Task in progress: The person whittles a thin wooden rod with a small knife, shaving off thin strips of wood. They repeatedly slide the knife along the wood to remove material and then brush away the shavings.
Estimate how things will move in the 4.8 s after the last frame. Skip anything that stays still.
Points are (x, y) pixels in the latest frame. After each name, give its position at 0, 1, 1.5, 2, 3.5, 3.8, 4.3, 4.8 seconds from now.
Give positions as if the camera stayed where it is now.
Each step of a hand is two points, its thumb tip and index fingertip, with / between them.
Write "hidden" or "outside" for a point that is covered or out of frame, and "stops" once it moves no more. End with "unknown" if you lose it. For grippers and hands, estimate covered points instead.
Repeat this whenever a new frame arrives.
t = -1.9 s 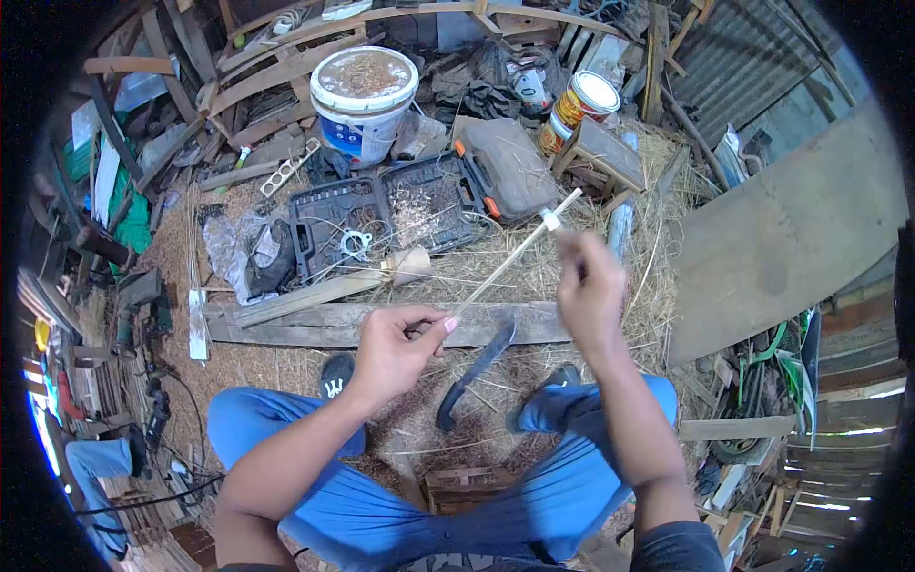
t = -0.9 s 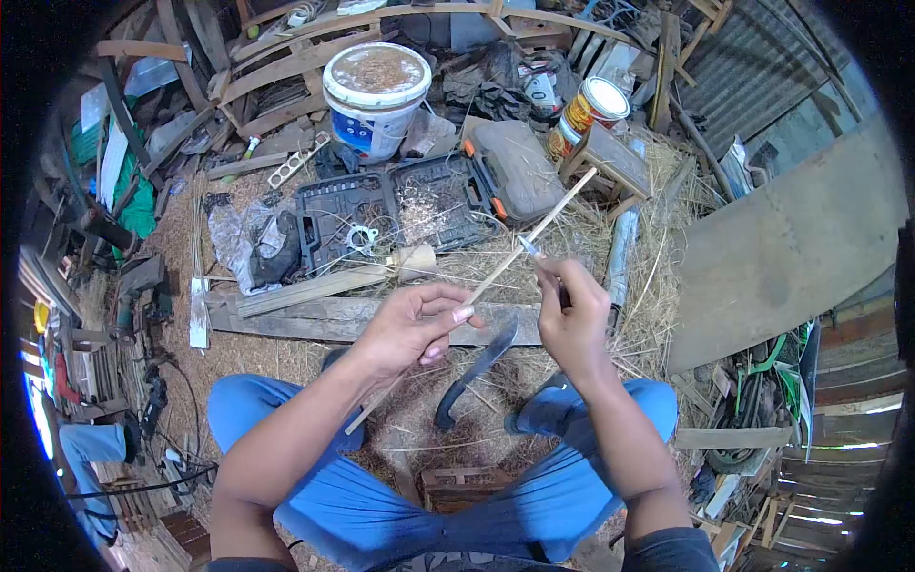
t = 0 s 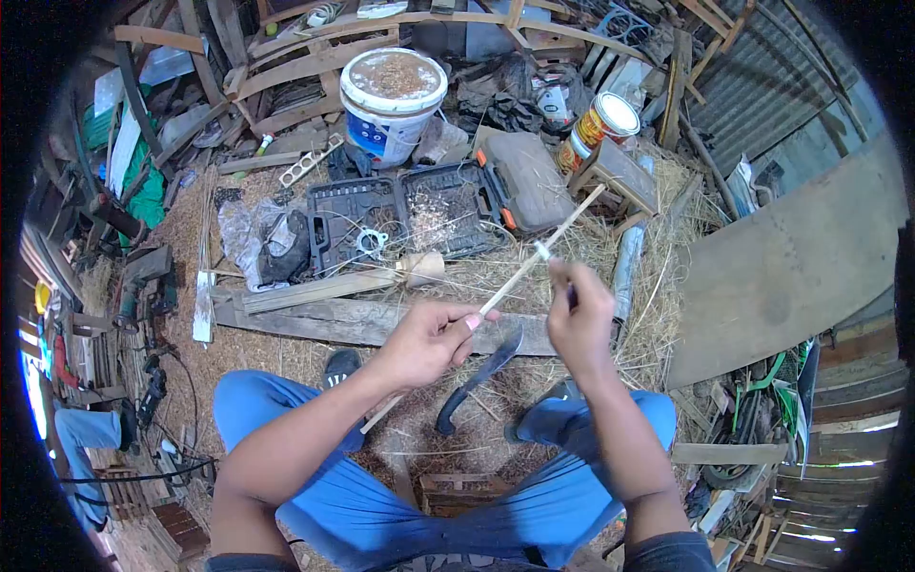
small carving knife: (549, 259) (505, 302) (513, 294) (499, 282) (522, 282) (519, 287) (568, 251) (549, 261)
left hand: (481, 316)/(498, 313) (476, 317)/(486, 305) (479, 324)/(488, 311) (483, 292)/(489, 279) (484, 317)/(494, 307) (484, 317)/(494, 308) (481, 324)/(495, 321) (479, 317)/(493, 327)
right hand: (562, 280)/(555, 267) (532, 313)/(525, 302) (539, 303)/(535, 292) (516, 301)/(508, 284) (557, 281)/(550, 272) (546, 289)/(541, 281) (582, 266)/(581, 260) (562, 277)/(558, 266)

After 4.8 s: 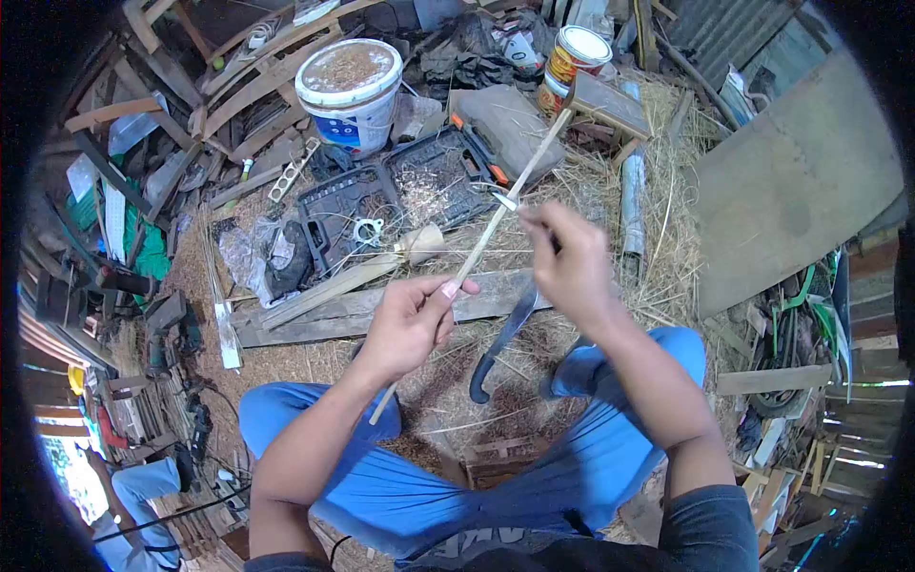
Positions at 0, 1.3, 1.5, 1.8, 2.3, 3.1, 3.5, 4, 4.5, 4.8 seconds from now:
thin wooden rod: (467, 265) (472, 269) (472, 267) (466, 262) (483, 261) (484, 255) (484, 250) (487, 262) (470, 260) (463, 256)
small carving knife: (516, 209) (527, 205) (540, 198) (505, 219) (571, 168) (592, 155) (549, 188) (598, 166) (550, 195) (475, 270)
left hand: (454, 284)/(475, 290) (453, 294)/(468, 309) (454, 296)/(469, 311) (447, 288)/(465, 302) (454, 299)/(468, 315) (449, 303)/(461, 308) (446, 300)/(455, 300) (450, 302)/(460, 304) (451, 293)/(466, 300) (450, 288)/(464, 296)
right hand: (535, 222)/(526, 212) (544, 220)/(539, 210) (570, 202)/(562, 195) (540, 231)/(534, 217) (589, 178)/(587, 167) (604, 172)/(600, 162) (577, 186)/(578, 183) (609, 173)/(608, 169) (561, 207)/(563, 197) (495, 275)/(496, 270)

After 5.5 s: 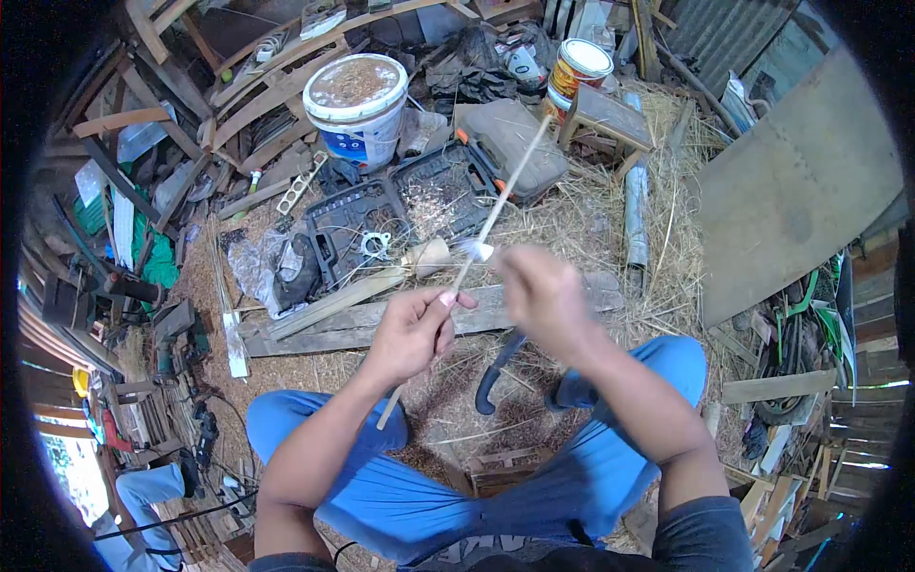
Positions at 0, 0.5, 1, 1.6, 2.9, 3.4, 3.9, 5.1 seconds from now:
thin wooden rod: (465, 269) (458, 271) (464, 276) (464, 276) (486, 278) (485, 274) (480, 276) (501, 276)
small carving knife: (489, 255) (479, 263) (495, 246) (484, 249) (571, 190) (498, 274) (546, 220) (606, 181)
left hand: (455, 291)/(475, 307) (447, 285)/(467, 304) (453, 293)/(469, 311) (456, 298)/(467, 314) (464, 313)/(469, 327) (470, 313)/(474, 318) (469, 315)/(470, 313) (469, 326)/(471, 318)
right hand: (507, 264)/(507, 263) (499, 275)/(494, 269) (514, 262)/(511, 255) (505, 263)/(507, 258) (584, 198)/(587, 200) (535, 265)/(533, 260) (560, 232)/(560, 229) (612, 189)/(610, 188)

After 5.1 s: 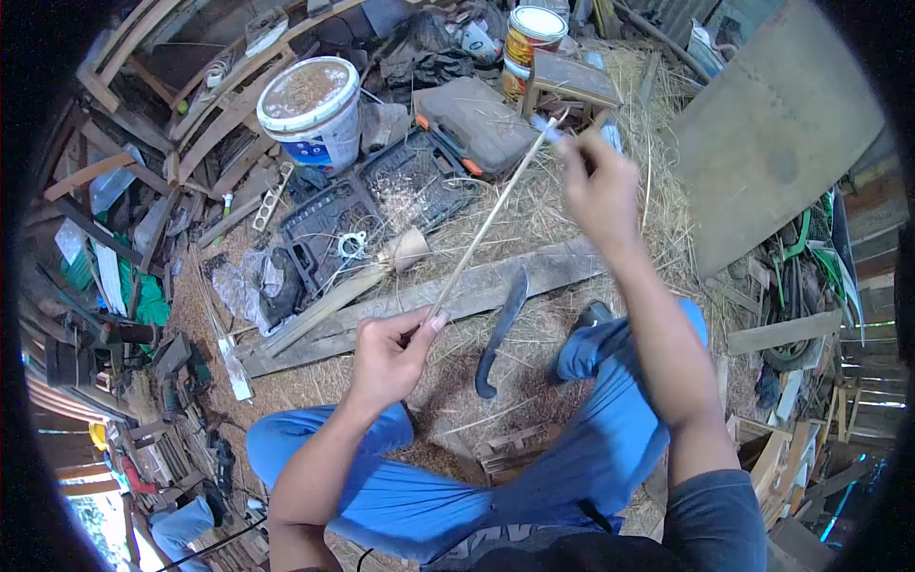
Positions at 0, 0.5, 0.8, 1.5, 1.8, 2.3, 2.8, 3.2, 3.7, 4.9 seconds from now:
thin wooden rod: (465, 260) (453, 231) (455, 221) (348, 188) (311, 201) (339, 167) (335, 87) (391, 60) (403, 68) (403, 130)
small carving knife: (560, 143) (584, 175) (556, 188) (504, 186) (483, 194) (509, 159) (423, 184) (386, 173) (400, 137) (411, 151)
left hand: (439, 318)/(440, 309) (411, 298)/(415, 290) (403, 291)/(402, 277) (255, 251)/(238, 258) (232, 257)/(211, 269) (228, 252)/(220, 253) (261, 224)/(270, 223) (326, 218)/(340, 225) (339, 200)/(358, 206) (357, 233)/(375, 244)
right hand: (568, 150)/(567, 150) (574, 127)/(559, 137) (550, 120)/(526, 131) (495, 118)/(471, 124) (474, 126)/(449, 130) (520, 84)/(495, 84) (405, 131)/(388, 117) (394, 184)/(383, 171) (416, 158)/(405, 144) (433, 163)/(425, 153)

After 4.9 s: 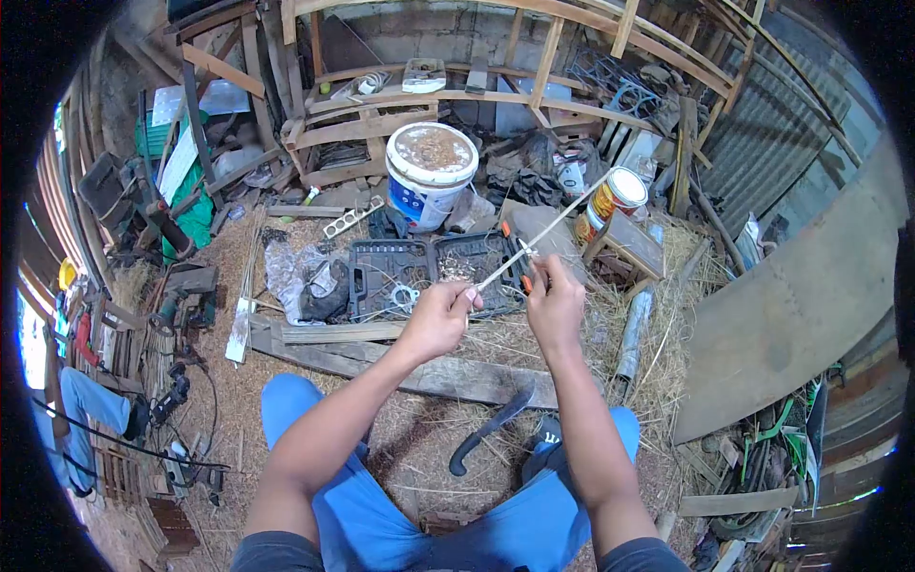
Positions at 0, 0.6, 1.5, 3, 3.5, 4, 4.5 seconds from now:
thin wooden rod: (536, 239) (520, 233) (529, 254) (537, 279) (536, 291) (535, 267) (520, 268)
small carving knife: (532, 255) (521, 264) (549, 251) (587, 261) (600, 264) (468, 311) (501, 292)
left hand: (473, 287)/(476, 302) (454, 284)/(459, 303) (456, 300)/(454, 319) (447, 321)/(440, 339) (447, 328)/(437, 345) (448, 319)/(445, 327) (450, 319)/(446, 327)
right hand: (541, 269)/(540, 261) (529, 271)/(530, 264) (544, 267)/(544, 268) (591, 267)/(591, 262) (600, 268)/(600, 264) (485, 333)/(482, 321) (515, 312)/(510, 297)

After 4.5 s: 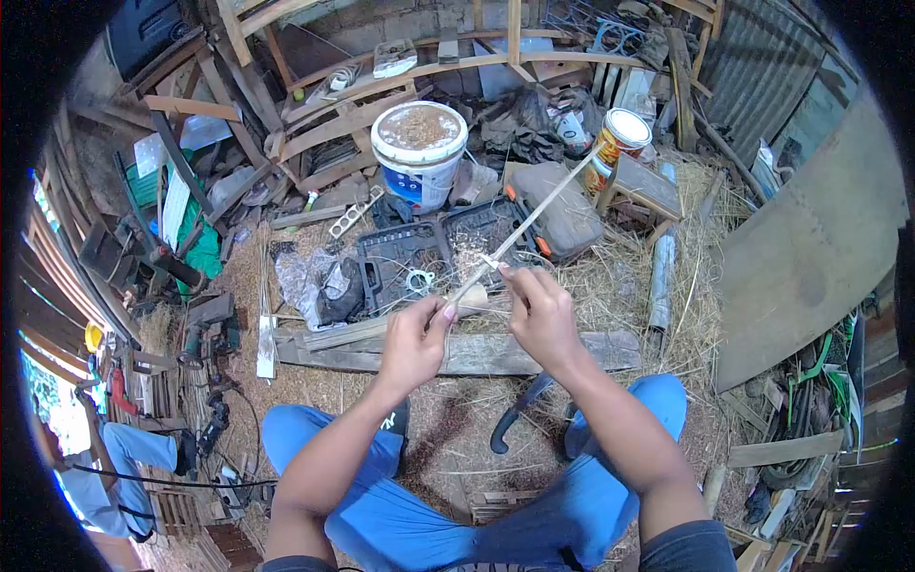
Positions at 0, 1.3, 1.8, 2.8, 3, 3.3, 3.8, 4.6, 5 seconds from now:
thin wooden rod: (515, 236) (511, 224) (514, 228) (529, 223) (531, 222) (535, 227) (532, 222) (529, 216) (532, 224)
small carving knife: (497, 266) (494, 266) (529, 235) (509, 253) (558, 219) (565, 213) (502, 267) (498, 264) (529, 243)
right hand: (517, 285)/(508, 270) (527, 291)/(505, 261) (548, 263)/(532, 234) (543, 277)/(526, 255) (570, 251)/(560, 224) (580, 242)/(566, 216) (530, 293)/(509, 268) (526, 292)/(505, 266) (560, 260)/(544, 235)

